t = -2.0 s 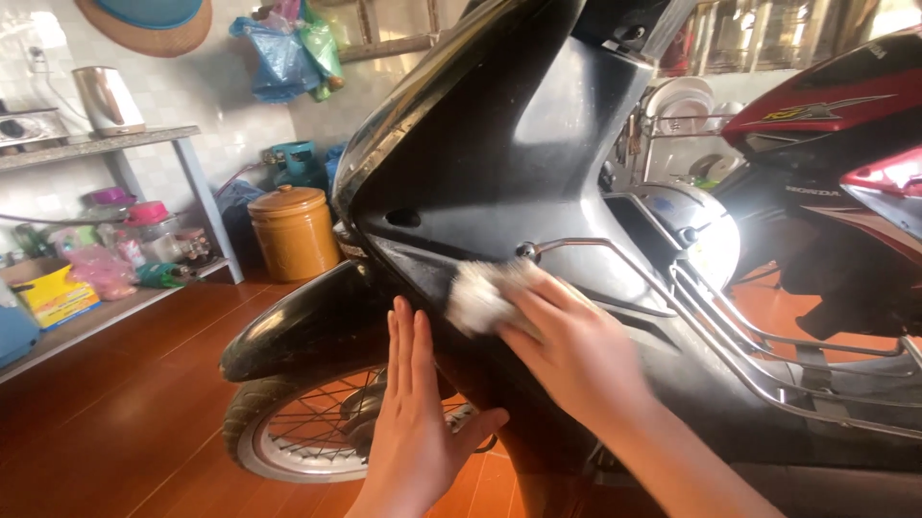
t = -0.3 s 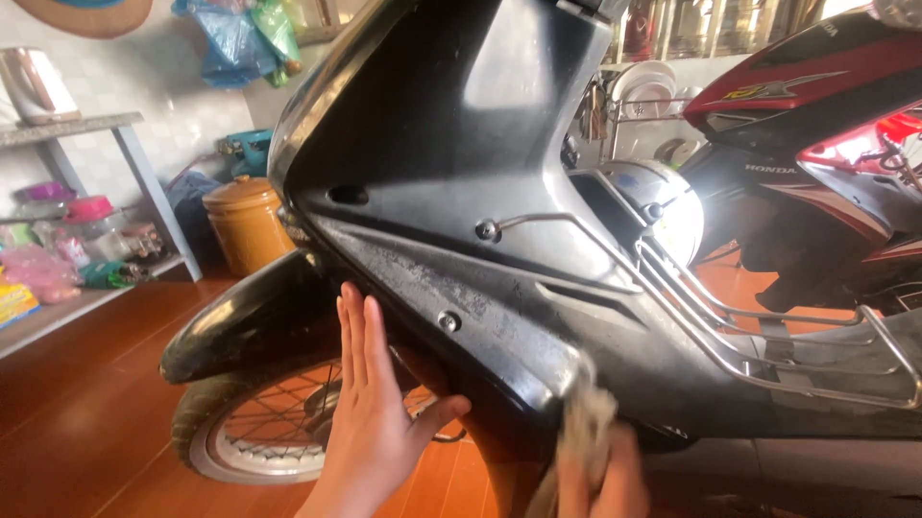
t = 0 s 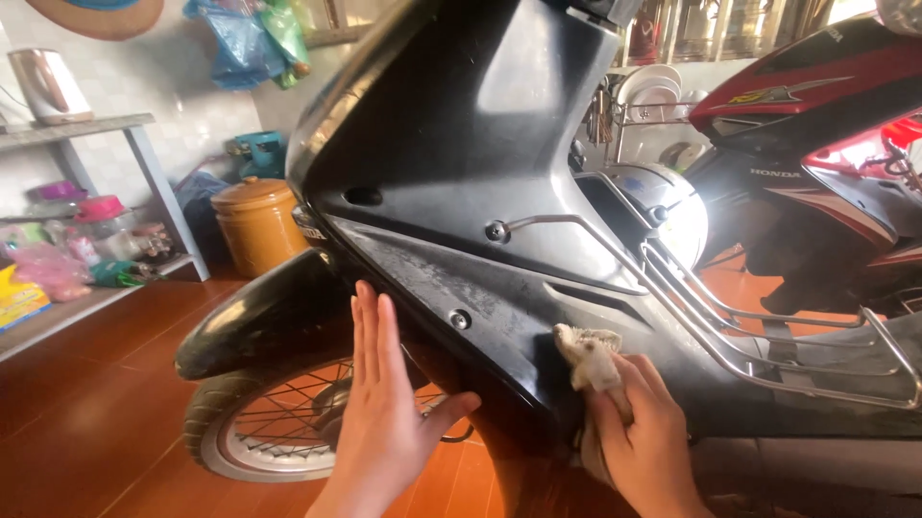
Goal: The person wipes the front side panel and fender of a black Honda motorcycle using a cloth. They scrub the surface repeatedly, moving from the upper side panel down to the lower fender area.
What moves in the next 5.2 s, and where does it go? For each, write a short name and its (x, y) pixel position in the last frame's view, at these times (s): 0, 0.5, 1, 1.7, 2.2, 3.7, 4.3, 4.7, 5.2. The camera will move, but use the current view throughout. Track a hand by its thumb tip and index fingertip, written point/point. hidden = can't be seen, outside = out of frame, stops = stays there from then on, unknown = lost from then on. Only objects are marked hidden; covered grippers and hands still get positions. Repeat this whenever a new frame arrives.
off-white cleaning cloth: (594, 367) (607, 362) (613, 372) (535, 281) (567, 303) (462, 289) (527, 324) (452, 285) (488, 292)
right hand: (597, 384)/(589, 363) (626, 390)/(614, 353) (634, 392)/(620, 358) (558, 316)/(555, 283) (594, 337)/(590, 302) (500, 322)/(484, 281) (557, 358)/(535, 314) (492, 317)/(467, 271) (524, 313)/(495, 272)

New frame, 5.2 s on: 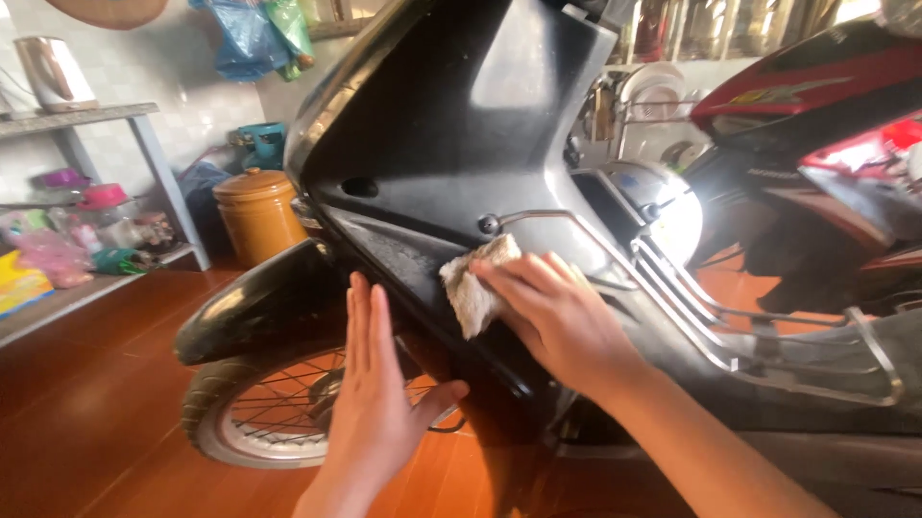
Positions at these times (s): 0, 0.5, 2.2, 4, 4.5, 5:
off-white cleaning cloth: (475, 286) (522, 286) (431, 266) (365, 300) (467, 338) (479, 373)
left hand: (464, 386)/(375, 291) (461, 384)/(371, 291) (454, 308)/(444, 292) (398, 301)/(362, 287) (451, 362)/(415, 318) (467, 394)/(445, 350)
right hand: (510, 307)/(481, 267) (553, 307)/(532, 268) (566, 423)/(564, 341) (690, 376)/(675, 304) (517, 456)/(527, 348) (518, 465)/(526, 348)

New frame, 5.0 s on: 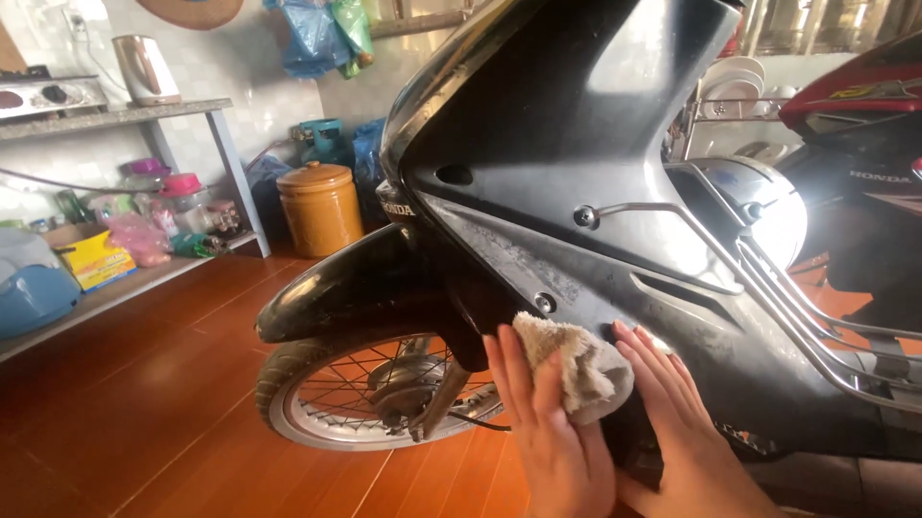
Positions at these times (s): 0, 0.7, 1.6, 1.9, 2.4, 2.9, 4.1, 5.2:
off-white cleaning cloth: (579, 366) (452, 261) (456, 264) (575, 386) (523, 306) (488, 294) (509, 322) (460, 272)
left hand: (564, 386)/(545, 339) (473, 286)/(422, 250) (475, 296)/(433, 248) (556, 369)/(517, 330) (487, 317)/(450, 277) (476, 308)/(435, 268) (512, 328)/(480, 289) (477, 294)/(424, 248)
right hand: (598, 467)/(618, 346) (605, 474)/(626, 352) (580, 468)/(614, 353) (587, 468)/(617, 354) (597, 460)/(617, 361) (581, 467)/(611, 356) (576, 417)/(584, 322) (576, 420)/(581, 322)

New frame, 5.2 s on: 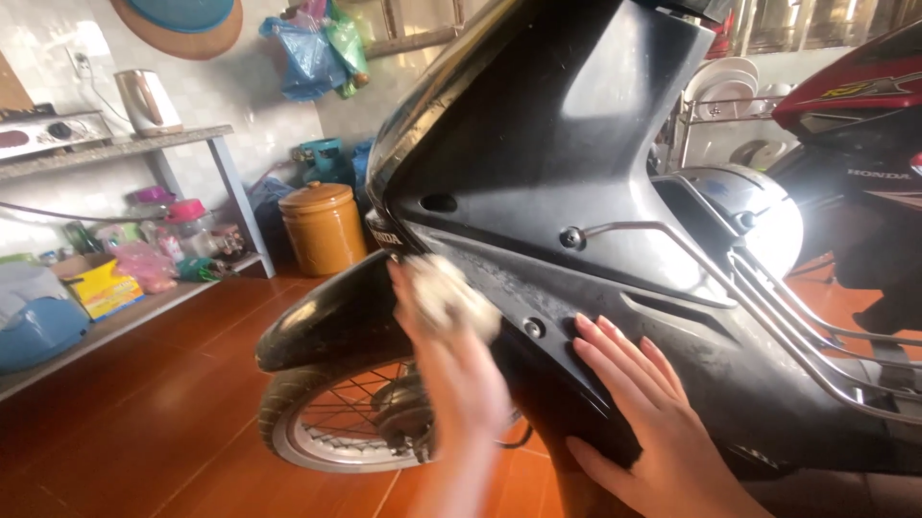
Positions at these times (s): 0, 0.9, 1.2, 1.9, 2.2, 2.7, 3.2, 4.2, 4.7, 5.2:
off-white cleaning cloth: (449, 299) (461, 292) (449, 319) (502, 351) (577, 424) (579, 419) (535, 362) (619, 464) (488, 335) (387, 257)
left hand: (467, 322)/(413, 277) (486, 298)/(399, 257) (471, 329)/(419, 294) (492, 346)/(438, 302) (552, 416)/(557, 383) (561, 412)/(578, 383) (542, 393)/(548, 342) (602, 476)/(617, 418) (478, 318)/(434, 290) (410, 275)/(375, 247)
right hand: (576, 442)/(573, 343) (573, 427)/(577, 342) (573, 439)/(574, 351) (585, 457)/(581, 353) (591, 471)/(582, 355) (585, 462)/(588, 344) (581, 470)/(583, 345) (602, 455)/(585, 356) (582, 467)/(585, 355) (577, 465)/(585, 355)

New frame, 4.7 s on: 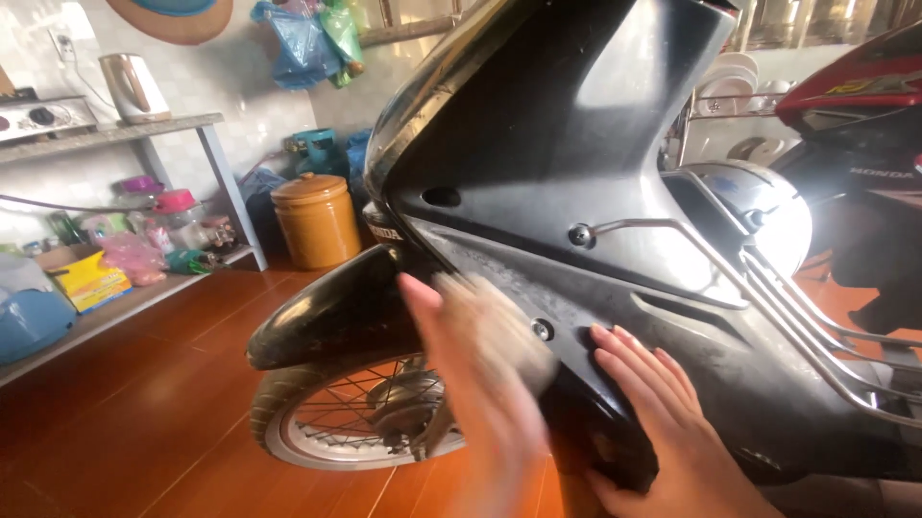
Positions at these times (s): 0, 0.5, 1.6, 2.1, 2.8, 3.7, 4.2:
off-white cleaning cloth: (497, 334) (391, 250) (577, 396) (550, 382) (457, 306) (486, 324) (535, 373)
left hand: (488, 316)/(439, 286) (416, 270)/(377, 240) (531, 376)/(481, 319) (527, 368)/(497, 319) (463, 305)/(414, 268) (485, 318)/(424, 279) (519, 359)/(458, 313)
right hand: (593, 472)/(599, 356) (588, 471)/(599, 356) (591, 467)/(598, 357) (591, 468)/(596, 355) (589, 483)/(595, 359) (589, 475)/(596, 359) (571, 474)/(599, 364)

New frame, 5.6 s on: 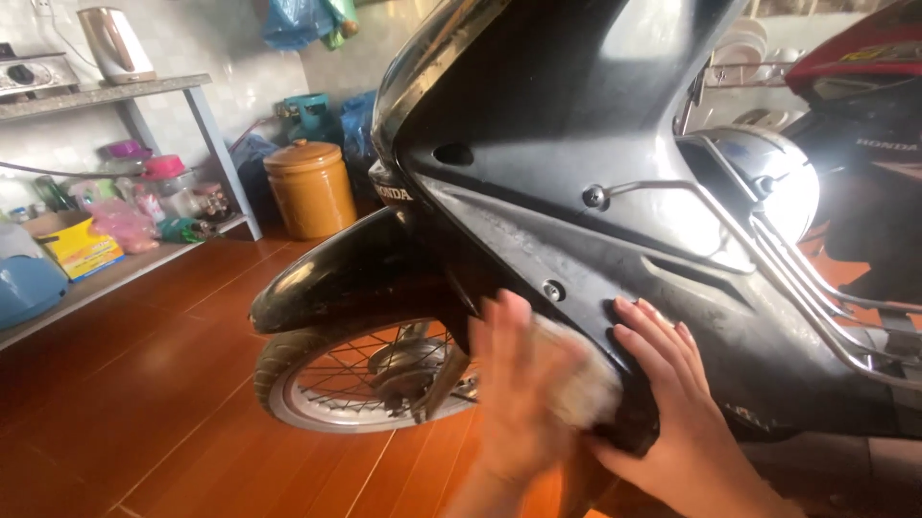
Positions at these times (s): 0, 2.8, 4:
off-white cleaning cloth: (573, 374) (377, 255) (257, 313)
left hand: (552, 368)/(532, 319) (422, 283)/(410, 240) (289, 330)/(271, 285)
right hand: (591, 436)/(614, 334) (463, 261)/(440, 180) (451, 281)/(415, 207)

